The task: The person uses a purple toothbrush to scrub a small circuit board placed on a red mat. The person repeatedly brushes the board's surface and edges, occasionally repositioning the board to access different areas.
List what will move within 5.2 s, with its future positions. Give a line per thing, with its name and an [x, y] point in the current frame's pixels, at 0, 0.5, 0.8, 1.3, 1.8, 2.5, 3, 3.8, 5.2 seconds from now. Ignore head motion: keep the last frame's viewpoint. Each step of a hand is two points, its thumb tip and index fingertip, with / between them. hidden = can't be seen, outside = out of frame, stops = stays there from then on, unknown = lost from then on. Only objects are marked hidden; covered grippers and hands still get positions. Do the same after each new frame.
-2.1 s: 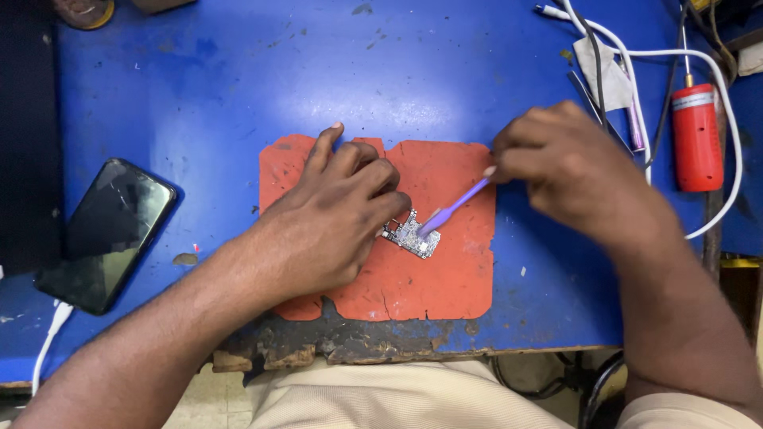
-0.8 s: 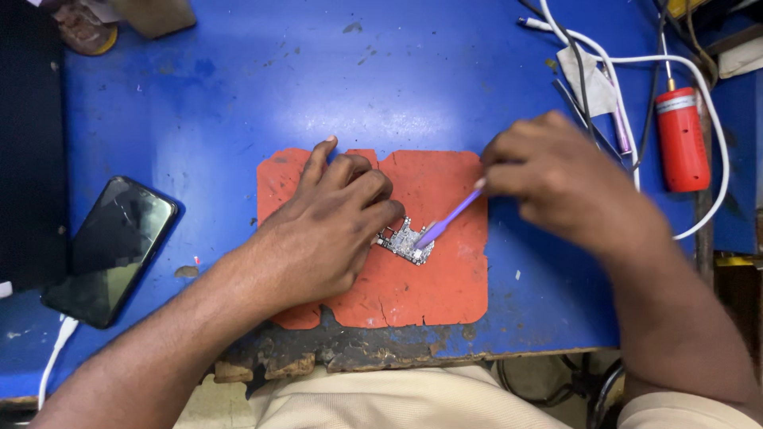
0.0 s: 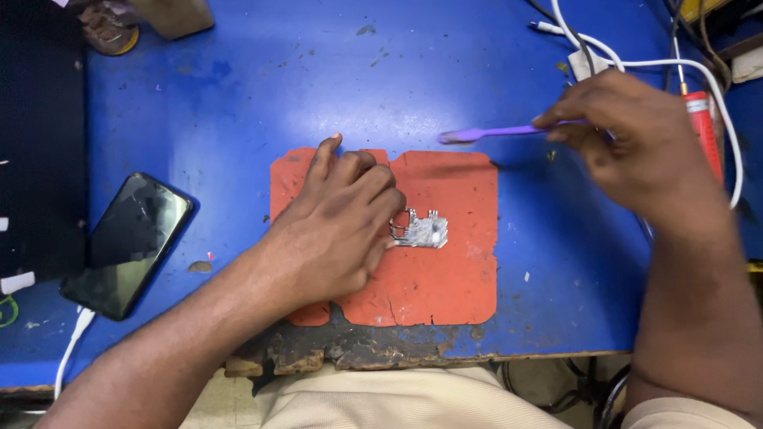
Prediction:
purple toothbrush: [515, 131] [478, 195] [468, 200] [469, 188] [438, 209] [442, 194] [457, 187] [453, 194] [440, 209]
small circuit board: [417, 231] [426, 223] [426, 224] [411, 227] [403, 215] [403, 214] [402, 222] stops
left hand: [378, 237]/[390, 209] [406, 263]/[416, 194] [413, 264]/[424, 197] [388, 252]/[412, 196] [381, 252]/[404, 193] [382, 250]/[406, 190] [378, 254]/[406, 197] stops
right hand: [565, 138]/[554, 122] [521, 195]/[504, 180] [512, 204]/[492, 190] [507, 198]/[488, 187] [488, 212]/[473, 193] [484, 202]/[474, 187] [490, 200]/[482, 186] [485, 205]/[474, 188] [482, 218]/[476, 206]

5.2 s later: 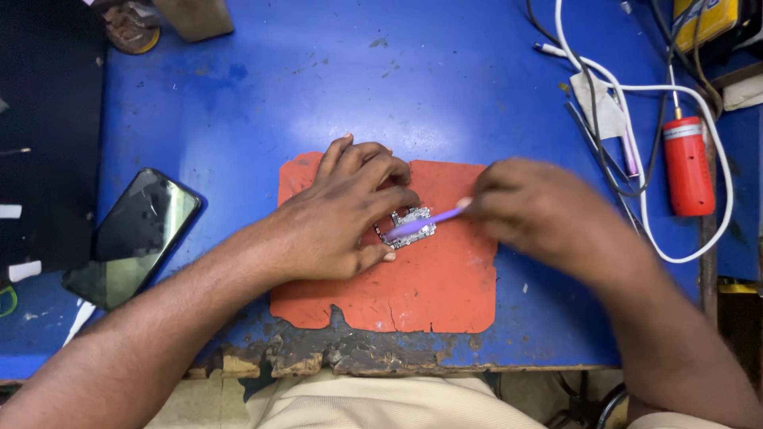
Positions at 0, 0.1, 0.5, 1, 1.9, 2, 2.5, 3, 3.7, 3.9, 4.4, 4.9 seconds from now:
purple toothbrush: [444, 217] [431, 226] [463, 219] [427, 237] [463, 206] [434, 220] [470, 199] [439, 210] [437, 212] [450, 208] [455, 211] [444, 215]
right hand: [485, 228]/[479, 216] [480, 233]/[474, 221] [491, 232]/[475, 215] [485, 247]/[483, 237] [490, 221]/[479, 208] [486, 228]/[470, 212] [492, 214]/[485, 202] [492, 219]/[477, 204] [485, 228]/[468, 210] [481, 219]/[471, 205] [499, 223]/[478, 206] [494, 227]/[478, 212]

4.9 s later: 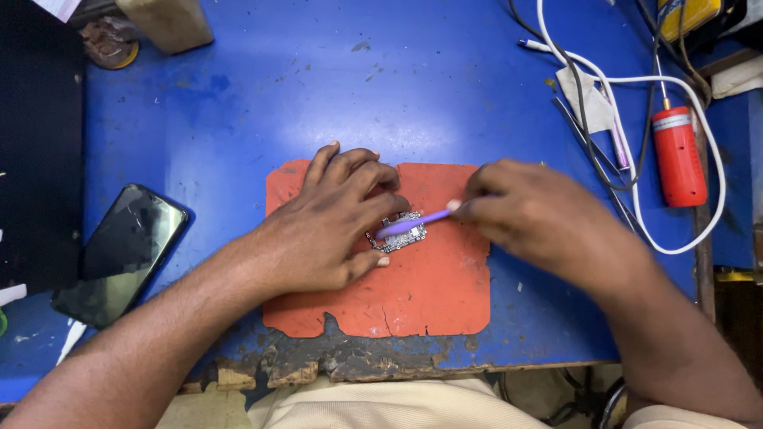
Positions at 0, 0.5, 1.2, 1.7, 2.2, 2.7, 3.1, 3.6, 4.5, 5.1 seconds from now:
purple toothbrush: [435, 217] [455, 216] [456, 221] [417, 237] [458, 202] [430, 212] [451, 201] [426, 213] [439, 211] [459, 202]
right hand: [486, 228]/[469, 213] [490, 229]/[472, 214] [485, 237]/[473, 224] [482, 246]/[457, 231] [481, 220]/[470, 208] [481, 223]/[461, 208] [477, 213]/[467, 201] [479, 221]/[460, 209] [496, 218]/[478, 205] [488, 213]/[472, 200]

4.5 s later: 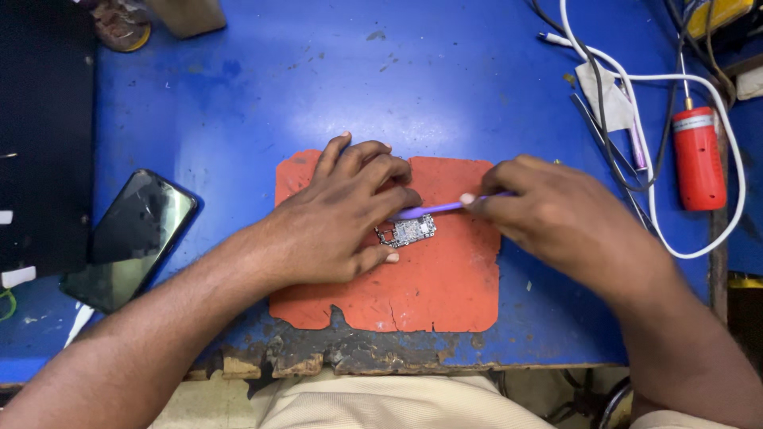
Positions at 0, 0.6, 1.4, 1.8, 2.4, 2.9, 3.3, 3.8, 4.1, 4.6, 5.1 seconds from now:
purple toothbrush: [448, 207] [469, 199] [479, 195] [478, 205] [452, 208] [468, 190] [448, 207] [481, 181] [477, 187] [442, 210] [479, 187]
right hand: [506, 216]/[488, 203] [499, 211]/[483, 197] [533, 199]/[516, 180] [507, 195]/[493, 182] [481, 191]/[486, 177] [495, 175]/[505, 169] [490, 180]/[506, 171] [497, 170]/[510, 165] [494, 171]/[511, 168] [484, 171]/[500, 169] [498, 151]/[504, 140]

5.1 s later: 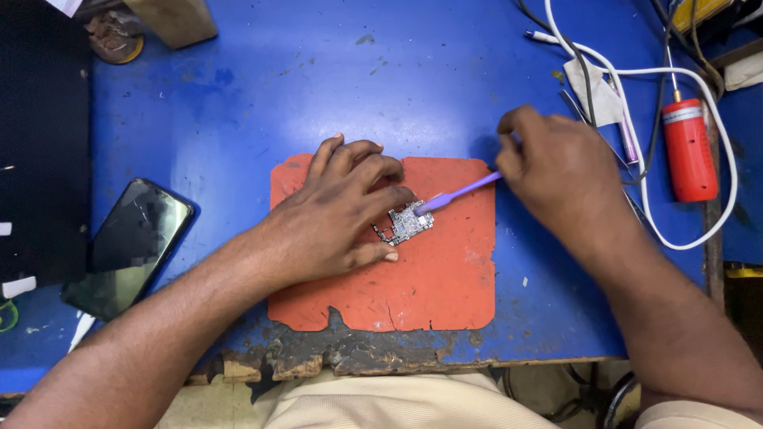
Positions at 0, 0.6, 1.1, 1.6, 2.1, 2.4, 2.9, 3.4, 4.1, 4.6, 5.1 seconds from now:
purple toothbrush: [472, 187] [472, 182] [439, 204] [462, 189] [453, 201] [438, 212] [463, 195] [453, 209] [472, 193] [441, 203] [462, 188]
right hand: [490, 150]/[496, 140] [483, 151]/[494, 142] [478, 160]/[488, 154] [476, 155]/[499, 161] [476, 155]/[503, 163] [467, 162]/[495, 170] [474, 158]/[501, 169] [472, 167]/[497, 175] [476, 158]/[503, 166] [473, 159]/[501, 169] [471, 153]/[498, 163]

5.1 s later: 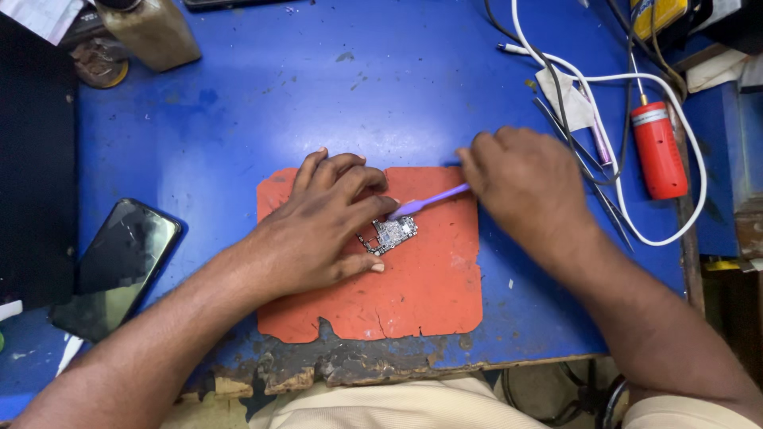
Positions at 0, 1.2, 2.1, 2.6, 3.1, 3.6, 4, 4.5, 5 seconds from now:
purple toothbrush: [445, 195] [435, 200] [410, 226] [440, 204] [408, 237] [438, 216] [437, 217] [419, 234] [447, 211]
right hand: [451, 161]/[478, 170] [445, 165]/[471, 172] [437, 180]/[465, 187] [441, 173]/[468, 184] [433, 187]/[465, 198] [439, 183]/[468, 192] [446, 188]/[473, 196] [443, 194]/[469, 197] [450, 175]/[479, 184]

